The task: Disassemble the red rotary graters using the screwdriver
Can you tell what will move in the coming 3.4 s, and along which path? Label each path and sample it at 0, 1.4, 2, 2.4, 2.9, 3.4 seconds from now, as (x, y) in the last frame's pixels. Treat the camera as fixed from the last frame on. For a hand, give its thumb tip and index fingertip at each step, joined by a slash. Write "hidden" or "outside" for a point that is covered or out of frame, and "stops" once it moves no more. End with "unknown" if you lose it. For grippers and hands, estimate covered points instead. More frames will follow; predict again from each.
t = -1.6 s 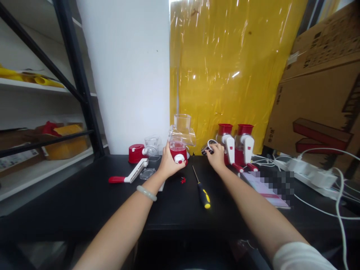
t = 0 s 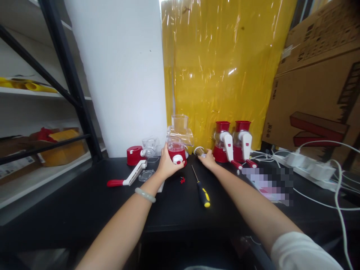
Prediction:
red rotary grater body with clear housing: (178, 145) (178, 145) (189, 145) (191, 147) stops
left hand: (184, 162)/(169, 141) (184, 163)/(168, 141) (196, 173)/(179, 142) (190, 167)/(182, 146) (186, 166)/(184, 149) (187, 168)/(186, 149)

